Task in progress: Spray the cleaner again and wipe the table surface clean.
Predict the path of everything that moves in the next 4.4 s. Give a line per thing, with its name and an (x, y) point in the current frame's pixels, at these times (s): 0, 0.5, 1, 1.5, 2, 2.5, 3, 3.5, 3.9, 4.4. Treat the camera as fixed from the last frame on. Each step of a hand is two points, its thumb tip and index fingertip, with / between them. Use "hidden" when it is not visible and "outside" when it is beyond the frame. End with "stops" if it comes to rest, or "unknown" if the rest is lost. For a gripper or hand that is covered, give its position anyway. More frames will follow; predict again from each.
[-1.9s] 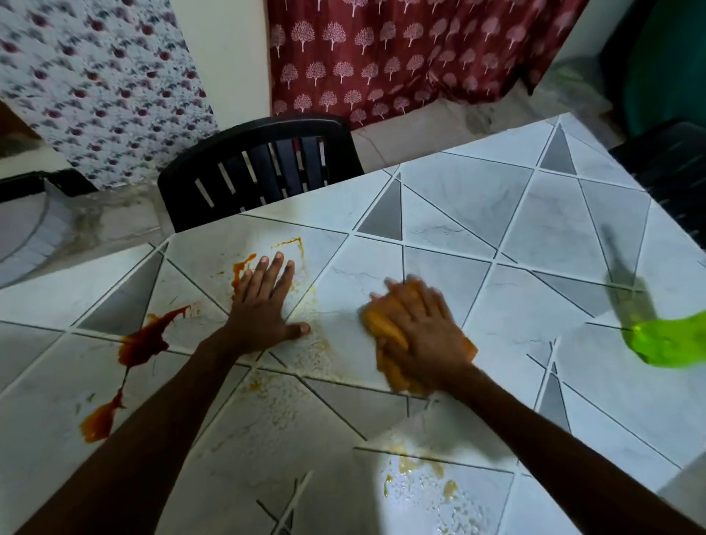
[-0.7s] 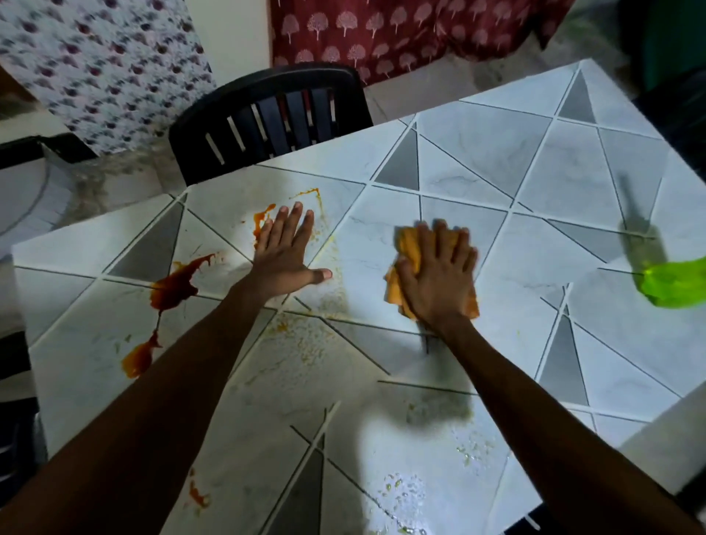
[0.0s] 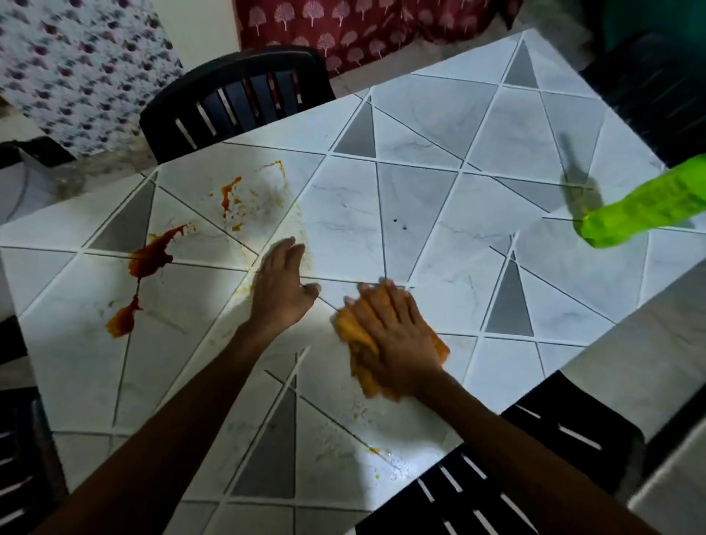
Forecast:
orange cleaning cloth: (386, 341) (400, 372) (427, 397) (409, 404) (364, 415) (325, 386) (303, 342) (292, 312) (312, 248) (296, 233)
left hand: (316, 288)/(299, 248) (319, 301)/(298, 246) (316, 305)/(293, 272) (318, 308)/(293, 273) (294, 313)/(289, 276) (265, 315)/(254, 284) (249, 307)/(236, 280) (242, 312)/(230, 280) (243, 312)/(233, 280) (218, 288)/(215, 270)
right hand: (357, 343)/(355, 296) (372, 374)/(369, 324) (397, 399)/(395, 348) (379, 407)/(374, 359) (332, 418)/(329, 369) (293, 385)/(295, 339) (270, 342)/(277, 296) (259, 312)/(268, 267) (287, 233)/(314, 202) (273, 211)/(311, 191)

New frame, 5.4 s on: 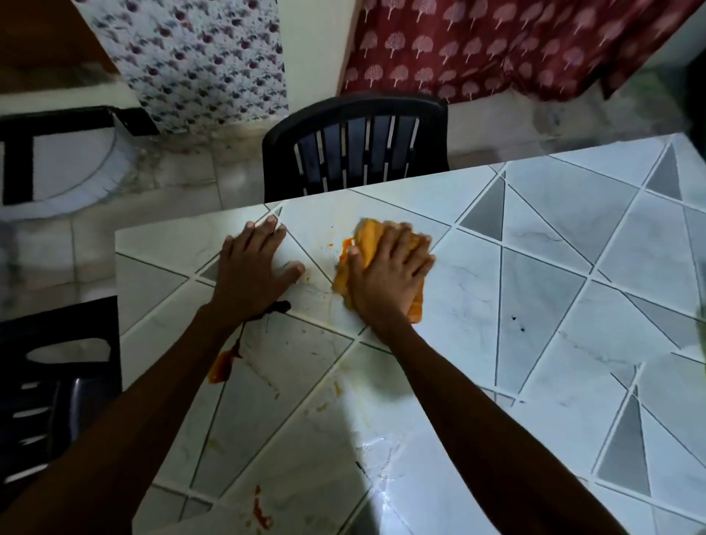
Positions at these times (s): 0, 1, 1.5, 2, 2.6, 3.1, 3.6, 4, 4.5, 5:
orange cleaning cloth: (379, 271) (366, 224) (340, 220) (313, 212) (307, 241) (347, 384) (291, 375) (322, 277) (370, 335) (345, 351)
left hand: (302, 266)/(279, 231) (290, 265)/(281, 233) (231, 254)/(224, 230) (195, 278)/(192, 255) (200, 308)/(178, 269) (206, 314)/(181, 266) (208, 316)/(179, 264) (209, 316)/(181, 265) (209, 317)/(184, 271) (212, 317)/(185, 270)
right hand: (358, 248)/(397, 228) (338, 208)/(361, 180) (308, 205)/(329, 172) (278, 197)/(295, 169) (276, 229)/(291, 192) (313, 381)/(315, 331) (256, 384)/(250, 332) (289, 265)/(314, 226) (345, 317)/(370, 280) (316, 344)/(319, 297)

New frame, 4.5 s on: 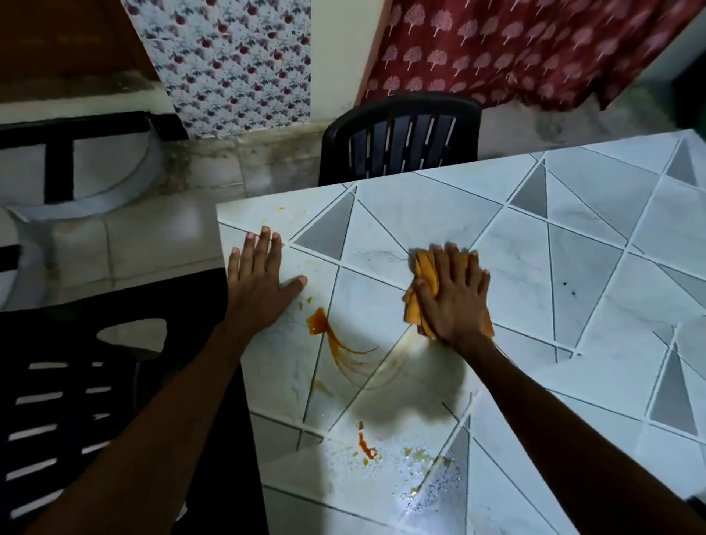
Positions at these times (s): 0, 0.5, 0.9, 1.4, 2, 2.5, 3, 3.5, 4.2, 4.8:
orange cleaning cloth: (443, 296) (423, 309) (335, 274) (268, 243) (251, 291) (263, 248) (283, 377) (287, 319) (314, 279) (382, 324)
left hand: (303, 279)/(274, 241) (305, 279)/(275, 241) (287, 278)/(265, 249) (261, 312)/(233, 291) (230, 347)/(214, 330) (215, 373)/(219, 357) (207, 361)/(231, 355) (229, 323)/(225, 316) (243, 333)/(250, 292) (327, 320)/(322, 305)
right hand: (422, 279)/(439, 249) (397, 303)/(397, 263) (308, 278)/(305, 237) (238, 245)/(237, 210) (218, 299)/(211, 254) (229, 245)/(244, 209) (244, 378)/(255, 321) (255, 322)/(267, 273) (283, 282)/(290, 238) (379, 304)/(365, 302)

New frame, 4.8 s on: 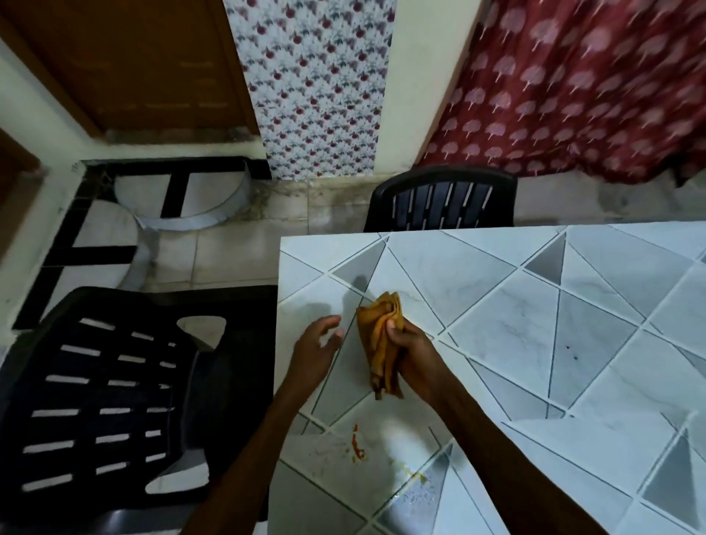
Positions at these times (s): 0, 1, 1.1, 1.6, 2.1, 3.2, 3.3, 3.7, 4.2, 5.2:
orange cleaning cloth: (381, 342) (470, 346) (471, 345) (466, 261) (482, 297) (358, 315) (366, 287) (302, 324) (318, 296) (410, 351)
left hand: (341, 333)/(341, 322) (418, 319)/(404, 297) (408, 311)/(391, 289) (382, 316)/(367, 281) (385, 315)/(366, 278) (292, 328)/(274, 306) (286, 331)/(272, 310) (254, 345)/(254, 339) (235, 355)/(247, 353) (313, 382)/(308, 349)
right hand: (378, 325)/(373, 325) (503, 330)/(513, 323) (473, 330)/(484, 316) (443, 253)/(455, 234) (459, 301)/(466, 280) (345, 332)/(340, 300) (350, 292)/(352, 264) (283, 338)/(286, 304) (295, 303)/(307, 274) (389, 356)/(395, 328)

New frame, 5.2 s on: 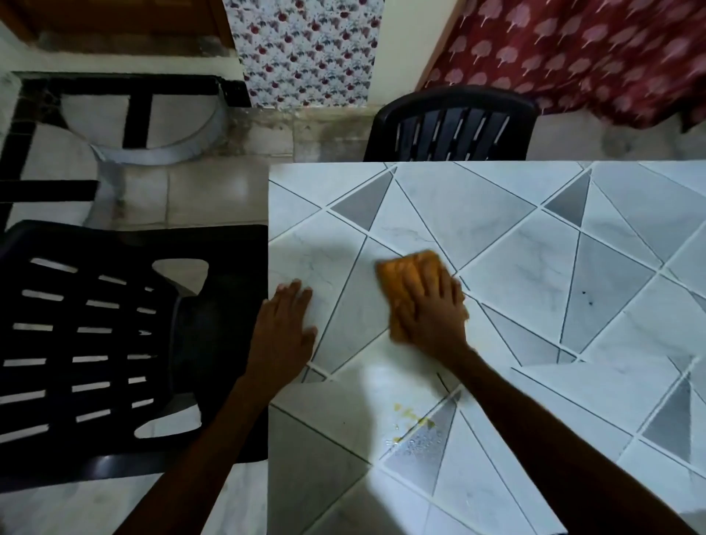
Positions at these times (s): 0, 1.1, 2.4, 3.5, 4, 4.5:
orange cleaning cloth: (419, 296) (433, 350) (559, 336) (498, 386) (393, 457) (312, 449)
left hand: (313, 329)/(305, 294) (375, 320)/(367, 287) (406, 323)/(400, 284) (327, 359)/(322, 328) (274, 375)/(290, 339) (251, 387)/(254, 354)
right hand: (397, 302)/(403, 271) (412, 358)/(420, 320) (533, 333)/(549, 313) (475, 395)/(482, 356) (377, 478)/(370, 432) (289, 476)/(289, 426)

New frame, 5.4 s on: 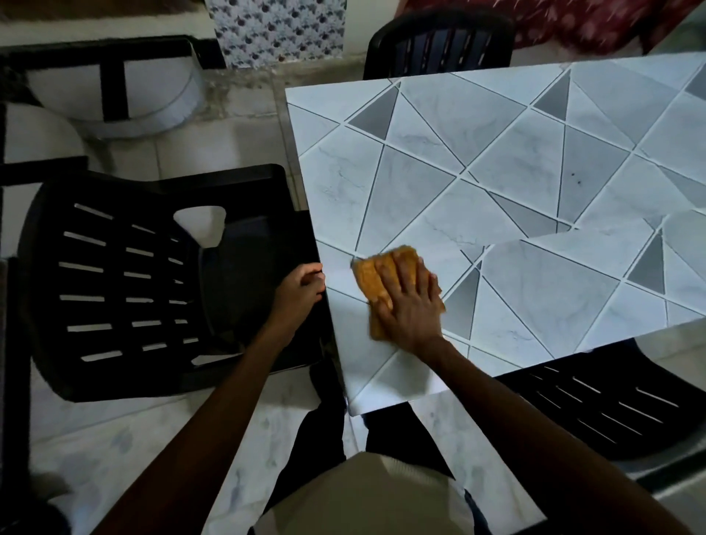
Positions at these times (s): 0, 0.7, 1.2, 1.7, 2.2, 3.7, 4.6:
orange cleaning cloth: (396, 290) (429, 261) (512, 328) (487, 318) (516, 353) (392, 374) (371, 396)
left hand: (321, 278)/(323, 269) (389, 281)/(372, 259) (442, 313)/(417, 274) (428, 301)/(412, 273) (437, 303)/(411, 274) (347, 344)/(356, 313) (319, 316)/(325, 316)
right hand: (375, 300)/(381, 268) (411, 273)/(416, 243) (493, 344)/(491, 310) (472, 338)/(466, 305) (496, 369)/(501, 332) (376, 403)/(369, 364) (357, 424)/(343, 388)

